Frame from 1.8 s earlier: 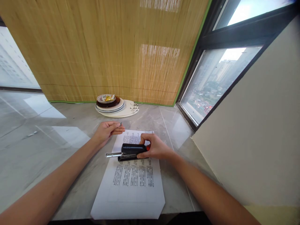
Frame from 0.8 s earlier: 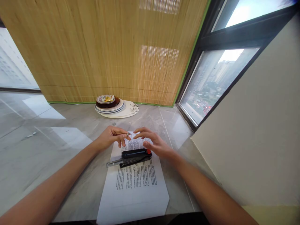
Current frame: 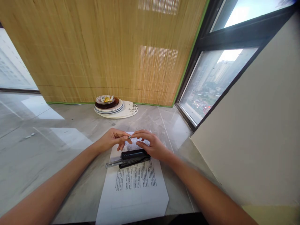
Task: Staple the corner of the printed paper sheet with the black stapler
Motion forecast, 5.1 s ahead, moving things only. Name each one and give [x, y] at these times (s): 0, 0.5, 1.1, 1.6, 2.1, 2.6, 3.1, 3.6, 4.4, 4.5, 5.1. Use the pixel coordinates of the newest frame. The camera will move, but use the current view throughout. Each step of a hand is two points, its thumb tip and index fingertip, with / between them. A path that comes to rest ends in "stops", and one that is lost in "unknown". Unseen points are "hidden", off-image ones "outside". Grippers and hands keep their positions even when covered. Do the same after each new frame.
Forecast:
black stapler: [135, 157] [135, 157] [135, 157] [135, 157] [135, 157] [135, 157] [135, 157] [135, 157] [134, 157] [133, 157] [145, 132]
small strip of staples: [130, 137] [132, 139] [134, 139] [134, 140] [134, 144] [135, 142] [135, 134] [159, 127] stops
left hand: [130, 139]/[132, 141] [132, 139]/[132, 139] [133, 139]/[133, 138] [133, 144]/[134, 141] [133, 148]/[135, 146] [133, 145]/[134, 145] [133, 139]/[135, 134] [110, 128]/[114, 126] [120, 123]/[118, 122] [119, 123]/[119, 122] [128, 135]/[130, 126]
right hand: [137, 142]/[130, 138] [135, 142]/[131, 137] [134, 142]/[134, 138] [134, 144]/[134, 139] [135, 148]/[134, 142] [136, 142]/[135, 144] [137, 138]/[137, 135] [160, 127]/[158, 127] [135, 165]/[130, 150] [133, 163]/[129, 151] [145, 133]/[142, 127]

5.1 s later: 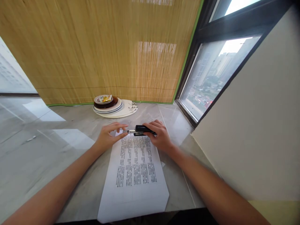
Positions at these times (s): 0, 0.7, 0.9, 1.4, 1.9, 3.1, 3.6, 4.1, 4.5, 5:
black stapler: [144, 130] [141, 134] [141, 134] [147, 130] [140, 136] [157, 140] [152, 142] [152, 142] [151, 143] [162, 127]
printed paper sheet: [135, 170] [135, 170] [135, 170] [135, 170] [135, 170] [127, 168] [128, 170] stops
left hand: [127, 133]/[129, 124] [130, 137]/[131, 131] [130, 138]/[129, 136] [127, 135]/[127, 133] [131, 134]/[128, 133] [135, 159]/[150, 151] [137, 161]/[149, 153] [137, 161]/[149, 154] [136, 162]/[148, 154] [136, 161]/[147, 146]
right hand: [145, 131]/[141, 125] [141, 135]/[139, 130] [142, 135]/[139, 129] [146, 131]/[144, 126] [139, 138]/[136, 131] [152, 144]/[145, 137] [146, 144]/[139, 141] [146, 144]/[140, 143] [147, 146]/[143, 143] [159, 132]/[163, 130]

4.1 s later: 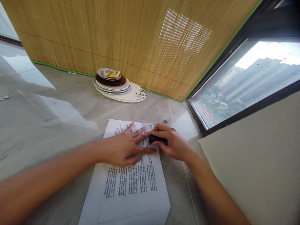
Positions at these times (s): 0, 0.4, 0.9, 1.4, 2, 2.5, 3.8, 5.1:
black stapler: [158, 140] [156, 140] [170, 125] [126, 147] [159, 152] [159, 152] [128, 140] [140, 126]
printed paper sheet: [129, 168] [130, 169] [128, 169] [128, 168] [159, 168] [111, 159] [140, 178] [140, 178]
left hand: [139, 159]/[156, 154] [138, 159]/[154, 153] [138, 159]/[156, 144] [118, 106]/[124, 109] [115, 103]/[118, 107] [83, 89]/[82, 91] [125, 124]/[131, 123] [127, 136]/[132, 122]
right hand: [154, 141]/[147, 139] [153, 144]/[149, 139] [169, 131]/[173, 129] [127, 159]/[131, 155] [160, 132]/[160, 126] [106, 122]/[115, 109] [129, 165]/[130, 145] [149, 126]/[147, 121]

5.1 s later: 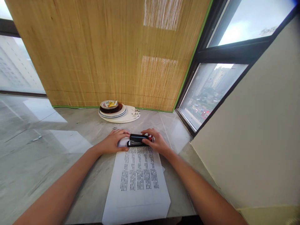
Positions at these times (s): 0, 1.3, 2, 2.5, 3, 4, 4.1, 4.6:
small strip of staples: [115, 129] hidden [122, 134] [117, 127] [122, 131] [160, 131] stops
left hand: [129, 150]/[131, 139] [126, 139]/[129, 129] [124, 136]/[129, 131] [118, 129]/[119, 124] [125, 132]/[122, 130] [112, 131]/[117, 128] [113, 132]/[117, 131] [123, 129]/[123, 126]
right hand: [144, 139]/[142, 135] [140, 143]/[139, 137] [141, 143]/[133, 142] [141, 141]/[142, 135] [138, 143]/[138, 132] [160, 131]/[159, 131] [160, 130]/[159, 131] [137, 146]/[133, 137]

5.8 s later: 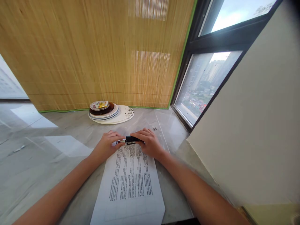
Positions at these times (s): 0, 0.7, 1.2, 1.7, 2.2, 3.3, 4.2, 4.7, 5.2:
black stapler: [134, 140] [133, 146] [151, 127] [157, 137] [151, 142] [147, 144] [155, 141] [119, 163] [135, 172]
printed paper sheet: [130, 181] [130, 181] [130, 181] [122, 175] [121, 178] [121, 178] [120, 178] [119, 180] [148, 170]
left hand: [124, 142]/[126, 139] [125, 146]/[126, 141] [131, 152]/[133, 140] [131, 158]/[138, 146] [132, 163]/[144, 154] [132, 164]/[143, 155] [132, 165]/[142, 151] [112, 129]/[119, 127] [112, 129]/[117, 129]
right hand: [136, 140]/[130, 135] [133, 147]/[128, 140] [148, 130]/[147, 122] [159, 141]/[152, 133] [146, 148]/[141, 141] [143, 147]/[138, 146] [153, 145]/[154, 141] [118, 169]/[122, 165] [153, 140]/[153, 144]

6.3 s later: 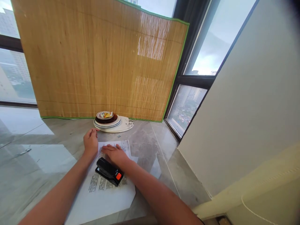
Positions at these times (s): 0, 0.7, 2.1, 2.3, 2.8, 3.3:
black stapler: [109, 171] [109, 171] [109, 171] [109, 171] [109, 171] [135, 171]
printed paper sheet: [106, 181] [136, 179] stops
right hand: [107, 156]/[100, 153] [132, 157]/[125, 153] [133, 158]/[129, 159] [133, 158]/[129, 159] [131, 157]/[131, 157] [136, 177]/[130, 161]

